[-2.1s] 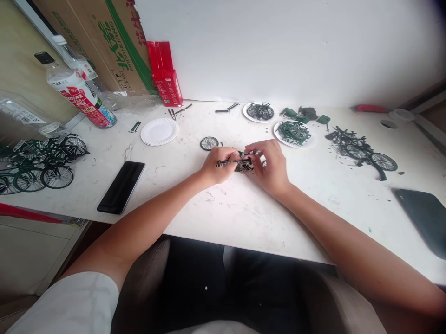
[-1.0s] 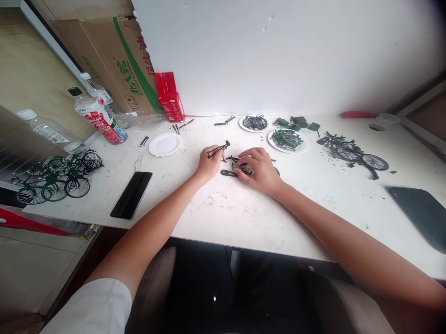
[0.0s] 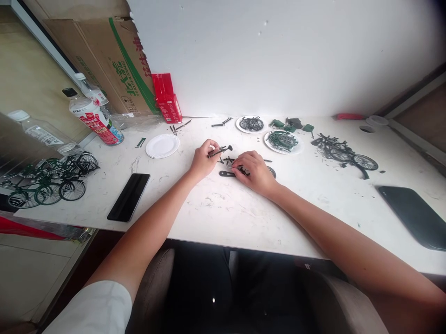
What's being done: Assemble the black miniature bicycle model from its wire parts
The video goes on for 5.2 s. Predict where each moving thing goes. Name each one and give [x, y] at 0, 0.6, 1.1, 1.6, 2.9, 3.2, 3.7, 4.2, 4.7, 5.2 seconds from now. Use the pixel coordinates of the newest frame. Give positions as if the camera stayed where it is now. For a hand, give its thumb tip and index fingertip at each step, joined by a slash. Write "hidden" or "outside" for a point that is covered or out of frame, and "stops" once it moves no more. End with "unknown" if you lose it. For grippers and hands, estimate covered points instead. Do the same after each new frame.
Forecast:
black miniature bicycle frame: [220, 151] [214, 150] [217, 150] [217, 151] [209, 142] [206, 143] [212, 157] [214, 161] stops
left hand: [219, 153]/[218, 151] [210, 151]/[210, 149] [211, 151]/[211, 150] [212, 151]/[212, 150] [201, 143]/[199, 140] [200, 149]/[195, 138] [195, 156]/[207, 146] [198, 147]/[205, 145] [200, 149]/[207, 147] [202, 149]/[208, 148]
right hand: [235, 170]/[233, 169] [234, 173]/[231, 166] [245, 160]/[241, 157] [232, 174]/[237, 171] [248, 156]/[246, 159] [247, 156]/[245, 160] [245, 158]/[244, 161] [246, 159]/[243, 156] [245, 159]/[240, 155] [245, 158]/[246, 158]

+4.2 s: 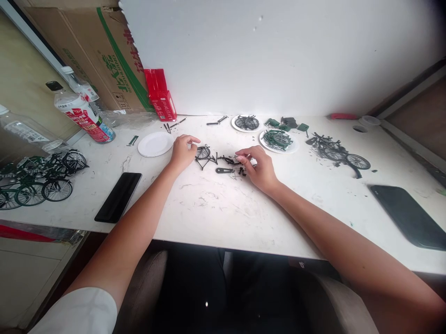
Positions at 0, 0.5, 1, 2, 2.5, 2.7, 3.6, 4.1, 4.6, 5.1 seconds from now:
small silver handlebar piece: [236, 155] [234, 154] [236, 154] [227, 160] [218, 147] [219, 147] [221, 150] stops
left hand: [192, 146]/[199, 143] [194, 147]/[201, 145] [196, 147]/[202, 146] [230, 165]/[229, 159] [224, 150]/[222, 152] [225, 151]/[223, 154] [226, 154]/[225, 155] [227, 154]/[225, 156] [229, 156]/[226, 157] [230, 157]/[226, 158]
right hand: [239, 158]/[237, 155] [239, 158]/[234, 154] [239, 157]/[240, 157] [232, 167]/[229, 166] [237, 167]/[235, 166] [237, 168]/[234, 167] [236, 168]/[235, 168] [233, 170]/[235, 169] [232, 183]/[235, 169] [232, 184]/[233, 168]

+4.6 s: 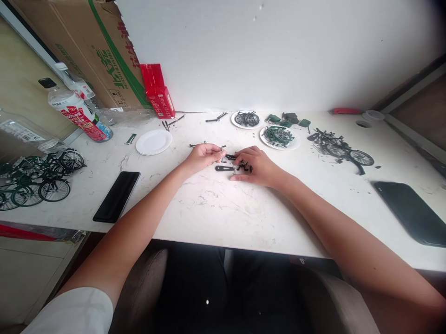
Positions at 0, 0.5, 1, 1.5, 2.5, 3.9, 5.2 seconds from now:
small silver handlebar piece: [222, 148] [223, 149] [223, 150] [224, 150] [223, 149] [231, 159] [232, 159]
left hand: [229, 153]/[225, 155] [230, 154]/[226, 156] [230, 155]/[226, 156] [230, 155]/[227, 157] [229, 153]/[225, 155] [240, 167]/[238, 166] [234, 153]/[236, 160]
right hand: [231, 181]/[235, 167] [231, 182]/[233, 166] [231, 182]/[232, 166] [230, 181]/[231, 166] [229, 169]/[228, 166] [235, 161]/[233, 161] [227, 172]/[230, 153]

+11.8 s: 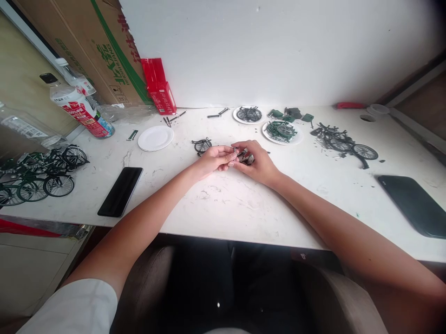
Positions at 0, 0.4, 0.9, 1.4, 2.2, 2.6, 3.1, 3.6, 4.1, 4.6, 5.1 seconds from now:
right hand: [230, 166]/[232, 148] [230, 166]/[231, 148] [230, 168]/[231, 146] [230, 169]/[232, 146] [241, 157]/[236, 135] [231, 165]/[233, 141] [231, 165]/[230, 143] [256, 142]/[258, 122] [257, 137]/[255, 134] [236, 160]/[238, 141] [231, 163]/[232, 144]

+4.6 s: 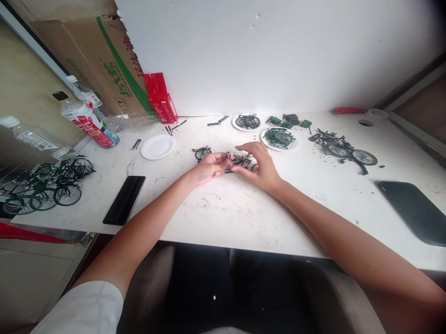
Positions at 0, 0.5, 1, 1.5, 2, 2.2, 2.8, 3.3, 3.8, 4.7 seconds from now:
left hand: [232, 161]/[232, 161] [232, 163]/[236, 160] [234, 162]/[236, 162] [234, 163]/[236, 162] [234, 163]/[231, 166] [233, 165]/[231, 167] [233, 164]/[235, 164] [231, 160]/[235, 161] [224, 155]/[229, 157] [229, 153]/[231, 154]
right hand: [233, 169]/[236, 151] [229, 172]/[230, 154] [229, 176]/[230, 157] [228, 174]/[229, 157] [228, 173]/[225, 157] [228, 175]/[225, 157] [229, 179]/[228, 156] [245, 156]/[235, 157] [236, 174]/[236, 170] [244, 154]/[241, 155]

